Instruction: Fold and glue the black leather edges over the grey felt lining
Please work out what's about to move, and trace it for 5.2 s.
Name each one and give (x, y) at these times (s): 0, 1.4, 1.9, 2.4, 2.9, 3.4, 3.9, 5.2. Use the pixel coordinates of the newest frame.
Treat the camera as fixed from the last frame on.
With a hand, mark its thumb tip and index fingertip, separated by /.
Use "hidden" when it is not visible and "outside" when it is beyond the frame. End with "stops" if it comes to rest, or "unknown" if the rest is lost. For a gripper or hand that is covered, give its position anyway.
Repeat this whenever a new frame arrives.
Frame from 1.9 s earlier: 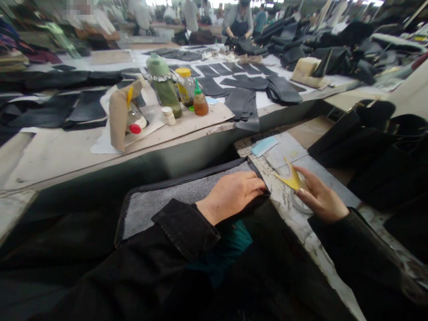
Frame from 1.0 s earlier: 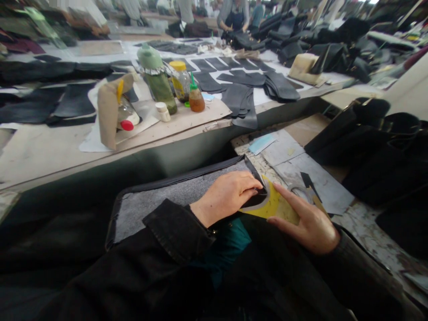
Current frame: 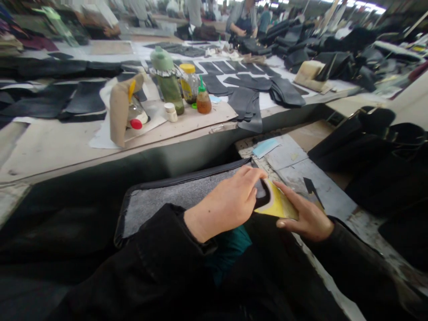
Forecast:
black leather bag with grey felt base: (181, 195) (197, 192) (199, 194) (201, 195) (224, 204) (215, 202) (217, 204) (221, 195)
yellow curved corner template: (278, 203) hidden (279, 156) (273, 149) (266, 146) (256, 152) (248, 156) hidden
left hand: (252, 189)/(265, 180) (247, 172)/(248, 172) (251, 162)/(246, 164) (252, 162)/(247, 164) (250, 162)/(246, 163) (242, 161)/(244, 161) (243, 156)/(238, 167) (245, 156)/(247, 163)

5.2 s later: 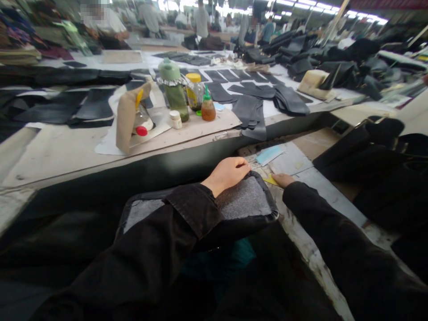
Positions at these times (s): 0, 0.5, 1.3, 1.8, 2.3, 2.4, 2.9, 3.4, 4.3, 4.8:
black leather bag with grey felt base: (224, 205) (224, 209) (220, 204) (220, 204) (219, 211) (219, 211) (220, 218) (219, 216) (214, 212) (214, 214)
wooden glue brush: (335, 239) (335, 239) (341, 213) hidden (246, 144) (223, 161) (240, 190) stops
left hand: (250, 166)/(251, 173) (255, 174)/(252, 179) (246, 167)/(247, 172) (248, 163)/(250, 165) (255, 135)/(264, 139) (241, 148)/(247, 150) (242, 187)/(232, 194) unknown

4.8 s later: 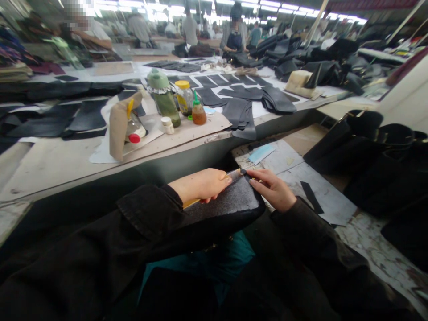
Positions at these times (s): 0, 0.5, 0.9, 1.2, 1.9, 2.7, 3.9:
wooden glue brush: (222, 183) (224, 182) (225, 182) (229, 181) (231, 178) (225, 181) (231, 179)
right hand: (252, 182)/(246, 173) (253, 182)/(246, 173) (252, 182)/(246, 173) (252, 182)/(246, 173) (253, 182)/(247, 174) (255, 182)/(248, 175) (251, 179)/(252, 180)

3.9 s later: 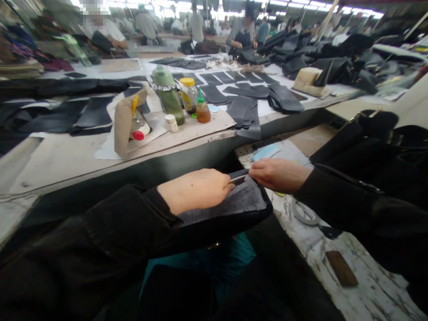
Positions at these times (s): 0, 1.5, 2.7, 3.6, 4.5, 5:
black leather bag with grey felt base: (211, 214) (202, 220) (212, 207) (211, 207) (216, 204) (203, 207)
wooden glue brush: (233, 180) (205, 199) (255, 195) (248, 192) (306, 203) hidden
left hand: (236, 186)/(224, 193) (222, 158)/(233, 168) (237, 171)/(242, 171) (237, 172)/(246, 173) (249, 172)/(246, 172) (198, 181)/(204, 179)
right hand: (254, 180)/(256, 182) (236, 224)/(239, 185) (271, 211)/(263, 191) (263, 208)/(258, 190) (306, 201)/(308, 198) (236, 173)/(233, 169)

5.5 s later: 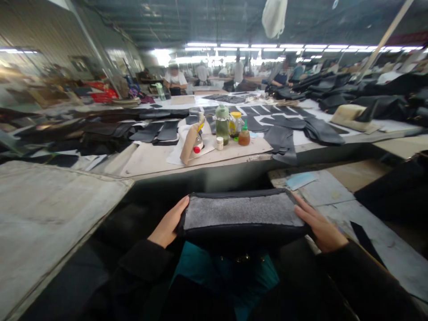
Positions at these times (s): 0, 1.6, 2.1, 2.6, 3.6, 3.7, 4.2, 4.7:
long black leather panel: hidden hidden hidden (266, 129) (155, 244) (147, 253) (121, 309) (115, 312)
left hand: (191, 198)/(195, 196) (187, 204)/(190, 200) (186, 206)/(190, 201) (174, 203)/(195, 196) unknown

